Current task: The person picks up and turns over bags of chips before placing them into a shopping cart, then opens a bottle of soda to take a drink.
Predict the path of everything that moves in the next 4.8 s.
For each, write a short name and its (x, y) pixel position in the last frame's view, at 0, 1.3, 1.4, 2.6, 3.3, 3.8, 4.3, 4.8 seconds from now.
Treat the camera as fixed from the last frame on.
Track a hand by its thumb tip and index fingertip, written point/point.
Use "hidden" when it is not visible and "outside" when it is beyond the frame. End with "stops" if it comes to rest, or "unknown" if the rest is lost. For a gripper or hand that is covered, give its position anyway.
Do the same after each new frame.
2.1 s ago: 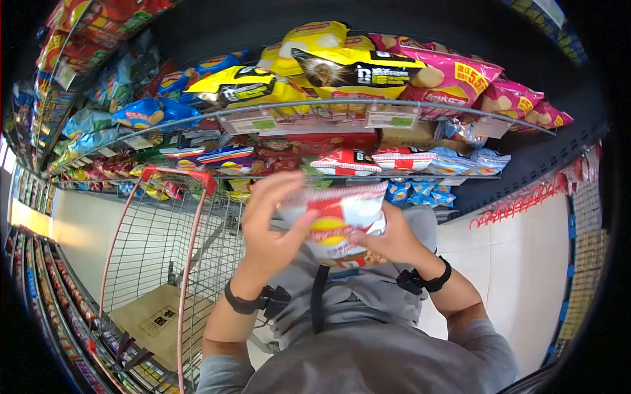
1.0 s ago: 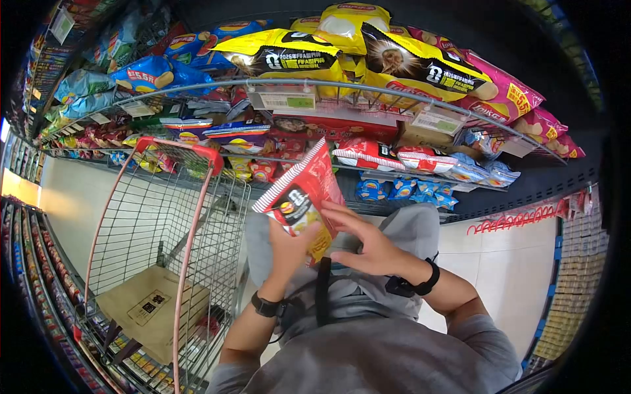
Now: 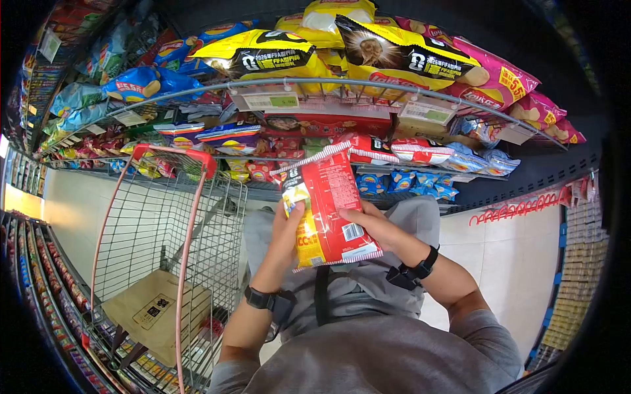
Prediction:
red and white Lay's chip bag: (326, 207) (311, 195) (304, 177) (292, 143) stops
cola bottle with red label: (213, 328) (213, 328) (213, 328) (213, 328) (213, 328) (201, 330) (130, 315) (267, 259)
white bottle cap: hidden hidden hidden hidden hidden hidden (119, 338) (178, 235)
left hand: (302, 204)/(298, 195) (293, 215)/(282, 179) (286, 194)/(271, 158) (267, 166)/(258, 150) (184, 351)/(183, 345) (185, 347)/(185, 342) (136, 344)/(117, 329) (209, 262)/(177, 202)
right hand: (342, 213)/(332, 203) (336, 202)/(332, 170) (329, 190)/(326, 159) (341, 171)/(337, 165) (294, 235)/(290, 236) (302, 230)/(299, 230) (288, 241)/(283, 234) (312, 299)/(293, 249)

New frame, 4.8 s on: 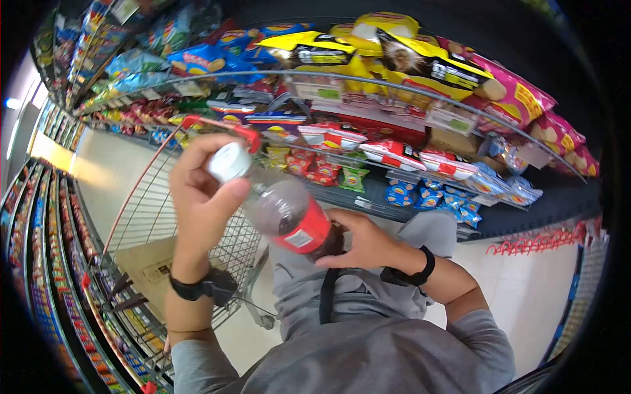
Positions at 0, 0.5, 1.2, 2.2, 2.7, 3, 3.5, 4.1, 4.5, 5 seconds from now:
cola bottle with red label: (291, 217) (375, 226) (354, 249) (341, 246) (324, 243) (330, 239) (321, 196) (302, 143) (319, 170) (334, 215)
white bottle cap: (229, 162) (419, 210) (396, 222) (371, 220) (398, 186) (409, 212) (410, 216) hidden hidden hidden
left hand: (248, 183)/(233, 141) (384, 249)/(383, 202) (353, 276)/(367, 241) (338, 275)/(353, 237) (321, 273)/(331, 213) (322, 227)/(322, 180) (316, 170)/(319, 144) unknown
right hand: (322, 266)/(315, 217) (418, 228)/(428, 208) (384, 225)/(408, 214) (374, 239)/(359, 213) (394, 195)/(395, 192) (406, 203)/(406, 216) (410, 206)/(407, 218) stops

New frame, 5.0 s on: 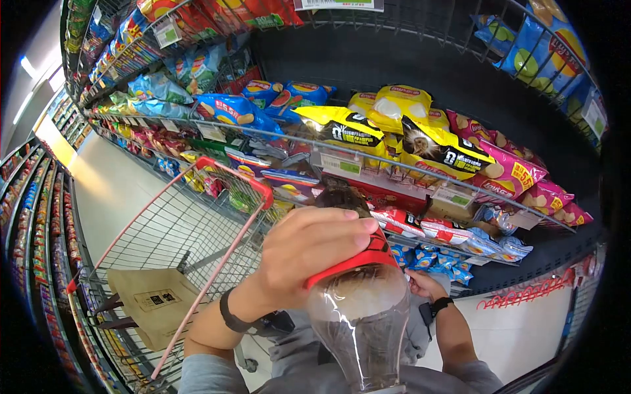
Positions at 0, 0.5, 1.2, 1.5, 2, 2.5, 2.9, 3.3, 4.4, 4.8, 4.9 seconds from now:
cola bottle with red label: (355, 281) (340, 288) (336, 315) (333, 307) (332, 307) (331, 324) (335, 311) (333, 318) (184, 322) (201, 333) (201, 335)
white bottle cap: hidden (398, 269) (372, 297) (367, 282) (369, 283) (374, 300) (372, 289) (353, 292) (151, 313) hidden hidden
left hand: (362, 273)/(364, 234) (351, 309)/(345, 266) (339, 339)/(351, 309) (336, 330)/(346, 300) (335, 327)/(342, 298) (333, 343)/(354, 312) (340, 333)/(351, 297) (355, 319)/(352, 301) (162, 322)/(155, 314) (180, 345)/(181, 334) (179, 347)/(183, 338)
right hand: (407, 269)/(403, 279) (397, 281)/(389, 259) (382, 303)/(376, 294) (376, 300)/(365, 282) (373, 295)/(372, 281) (365, 306)/(375, 291) (360, 295)/(371, 285) (343, 298)/(358, 292) outside (333, 283)/(333, 284) (343, 277)/(346, 279)

